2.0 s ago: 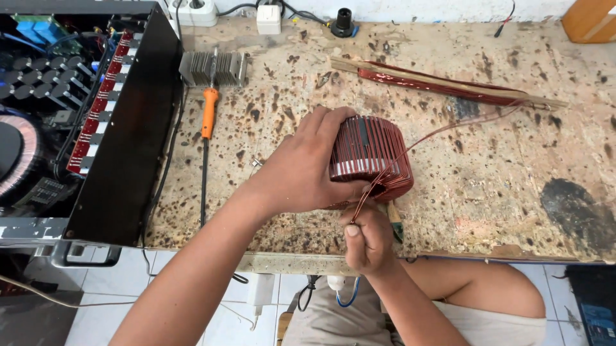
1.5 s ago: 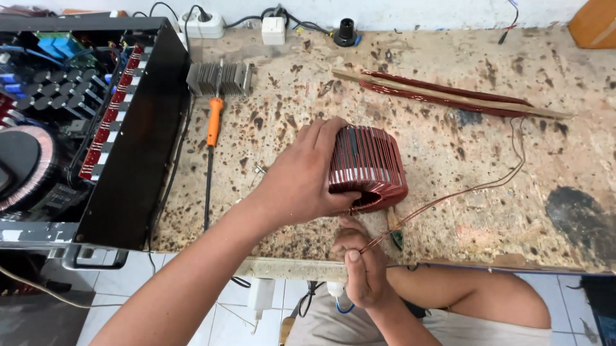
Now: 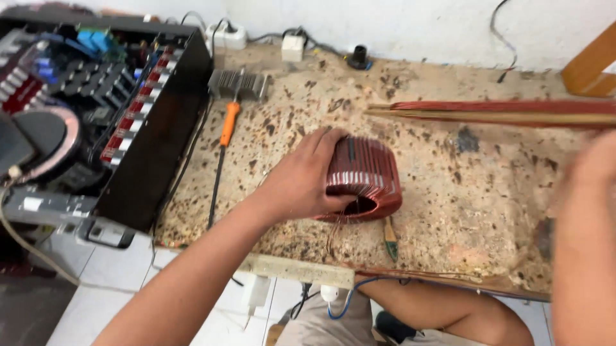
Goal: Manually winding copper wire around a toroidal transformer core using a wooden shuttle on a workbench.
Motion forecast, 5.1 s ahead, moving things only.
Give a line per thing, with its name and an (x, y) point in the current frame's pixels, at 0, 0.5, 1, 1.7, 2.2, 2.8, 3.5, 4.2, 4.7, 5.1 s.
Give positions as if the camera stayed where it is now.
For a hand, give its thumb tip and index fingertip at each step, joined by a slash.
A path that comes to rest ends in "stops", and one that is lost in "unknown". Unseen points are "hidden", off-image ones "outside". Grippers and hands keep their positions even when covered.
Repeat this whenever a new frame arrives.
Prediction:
copper-wound toroidal core: (358, 178) (349, 173) (349, 168) (354, 177) (359, 183) (347, 177) (349, 178) (355, 179) (357, 178) (358, 184)
wooden shuttle loaded with copper wire: (510, 113) (554, 157) outside (390, 316) (344, 177) (441, 118) (408, 108) stops
loose length of copper wire: (339, 240) (406, 237) hidden hidden (298, 246) (346, 173) (403, 84) (348, 108) (373, 65) (399, 90)
left hand: (352, 205)/(342, 135) (357, 177)/(348, 114) (356, 159)/(346, 117) (362, 180)/(349, 117) (345, 207)/(351, 134) (329, 203)/(328, 133) (334, 195)/(331, 136) (343, 197)/(339, 135) (344, 196)/(341, 132) (343, 212)/(343, 148)
right hand: outside (581, 118)/(592, 115) outside/(611, 288) outside/(384, 342) (389, 142)/(382, 148) (437, 114)/(450, 115) (378, 99)/(366, 98) (352, 75)/(345, 77) (353, 124)/(353, 129) (358, 134)/(349, 134)

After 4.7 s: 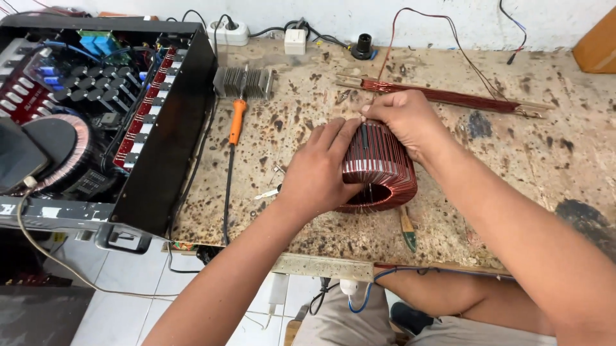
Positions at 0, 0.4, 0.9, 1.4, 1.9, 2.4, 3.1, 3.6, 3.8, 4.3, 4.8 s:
copper-wound toroidal core: (373, 166) (375, 172) (358, 210) (356, 213) (358, 217) (356, 220) (355, 212) (368, 175) (368, 166) (373, 161) (376, 166)
loose length of copper wire: (390, 48) (422, 71) (425, 109) (414, 114) (423, 132) (426, 146) (448, 171) (434, 98) (423, 92) (453, 196) (439, 222)
left hand: (360, 186)/(355, 120) (360, 202)/(359, 136) (345, 214)/(363, 200) (346, 215)/(360, 208) (354, 234)/(357, 227) (356, 250)/(354, 240) (347, 225)/(353, 214) (371, 196)/(347, 143) (371, 184)/(344, 124) (367, 182)/(348, 122) (375, 190)/(348, 121)
right hand: (367, 111)/(367, 117) (374, 121)/(365, 121) (387, 162)/(381, 149) (375, 195)/(381, 190) (387, 181)/(378, 175) (389, 195)/(382, 190) (390, 204)/(385, 201) (388, 129)/(378, 136) (378, 120)/(368, 126) (407, 226)/(391, 220) (399, 249)/(381, 245)

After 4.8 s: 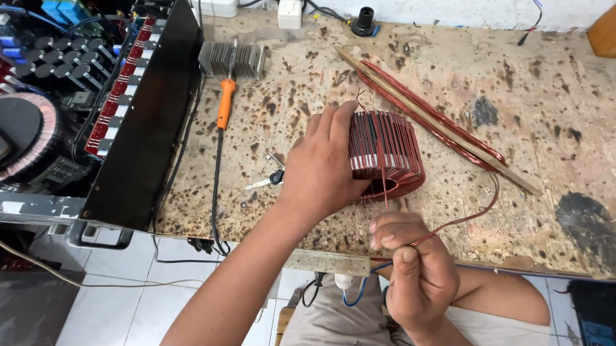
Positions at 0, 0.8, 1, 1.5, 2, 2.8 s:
loose length of copper wire: (452, 223) (414, 188) (406, 201) (412, 212) (442, 221) (459, 234)
left hand: (377, 181)/(350, 105) (374, 182)/(369, 102) (384, 177)/(375, 103) stops
right hand: (406, 252)/(386, 246) (362, 210)/(348, 216) (349, 220)/(346, 233) (372, 274)/(380, 248) (368, 206)/(368, 198) (377, 199)/(365, 189)

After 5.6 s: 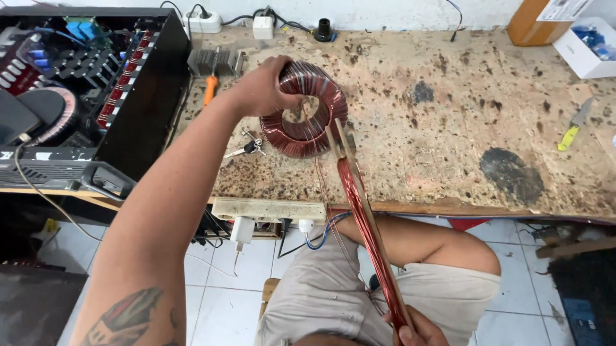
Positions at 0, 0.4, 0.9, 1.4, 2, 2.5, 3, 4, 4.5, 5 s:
copper-wound toroidal core: (303, 109) (307, 114) (302, 113) (300, 109) (303, 109) (308, 111) (306, 110) (303, 106) (293, 142) (296, 145)
wooden shuttle loaded with copper wire: (371, 240) (350, 226) (297, 128) (305, 138) (405, 64) (362, 59) stops
loose length of copper wire: (327, 207) (291, 229) (293, 213) (293, 213) (306, 163) (294, 35) (298, 28) (253, 7) (334, 52) (361, 87)
left hand: (306, 103)/(292, 62) (308, 128)/(301, 71) (304, 134)/(293, 71) (296, 130)/(287, 68) (297, 136)/(288, 73) (300, 139)/(290, 72) (299, 138)/(286, 74) (299, 135)/(285, 75) (288, 155)/(293, 139) (293, 160)/(295, 151)
right hand: (397, 322)/(380, 314) (349, 236)/(342, 240) (350, 182)/(348, 169) (323, 82)/(324, 95) (401, 60)/(411, 63) (358, 27)/(349, 30) (325, 73)/(321, 71) (286, 57)/(284, 66) (311, 107)/(311, 96) (317, 121)/(316, 115)

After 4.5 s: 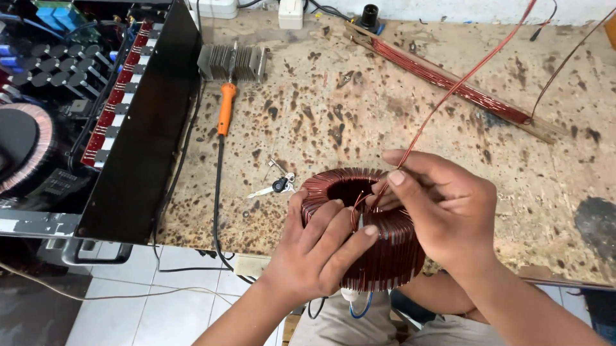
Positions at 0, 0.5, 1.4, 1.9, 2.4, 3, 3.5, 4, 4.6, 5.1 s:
copper-wound toroidal core: (364, 229) (367, 230) (370, 164) (374, 156) (371, 158) (378, 153) stops
loose length of copper wire: (443, 101) (471, 148) (436, 76) (446, 191) (396, 197) (439, 167) (420, 205) (417, 208) (420, 202) (419, 223)
left hand: (355, 244)/(368, 228) (359, 249)/(370, 245) (365, 190)/(344, 115) (364, 182)/(345, 107) (363, 184)/(357, 102) (375, 178)/(363, 103) (378, 177)/(362, 103) (378, 178)/(363, 103) (378, 178)/(362, 105) (376, 172)/(364, 105)
right hand: (392, 177)/(390, 156) (406, 205)/(400, 190) (380, 118)/(365, 121) (392, 252)/(373, 244) (352, 250)/(349, 255) (336, 218)/(338, 226) (367, 217)/(367, 204) (364, 208)/(371, 223) (368, 194)/(355, 187) (373, 197)/(355, 193)

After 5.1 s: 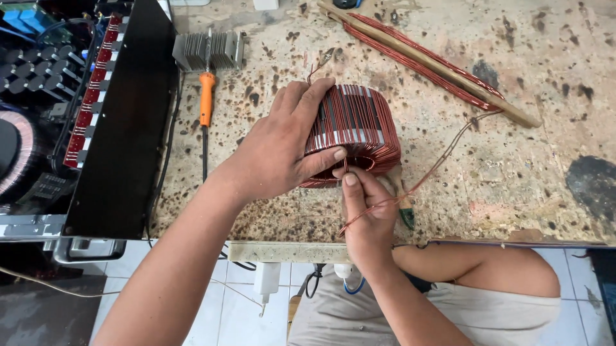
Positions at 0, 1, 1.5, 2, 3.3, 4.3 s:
copper-wound toroidal core: (351, 135) (353, 137) (347, 138) (327, 126) (334, 131) (346, 133)
wooden shuttle loaded with copper wire: (426, 63) (426, 63) (429, 59) (592, 56) (392, 252) (333, 153)
loose length of copper wire: (395, 200) (409, 172) (409, 172) (500, 145) (354, 246) (302, 207)
left hand: (346, 153)/(331, 84) (344, 172)/(347, 78) (346, 171)/(348, 78) (332, 130)/(314, 51) (344, 140)/(325, 58) (337, 165)/(343, 77)
right hand: (350, 178)/(334, 175) (446, 193)/(430, 185) (553, 117)/(527, 111) outside (424, 280)/(387, 275) (345, 78)/(335, 84)

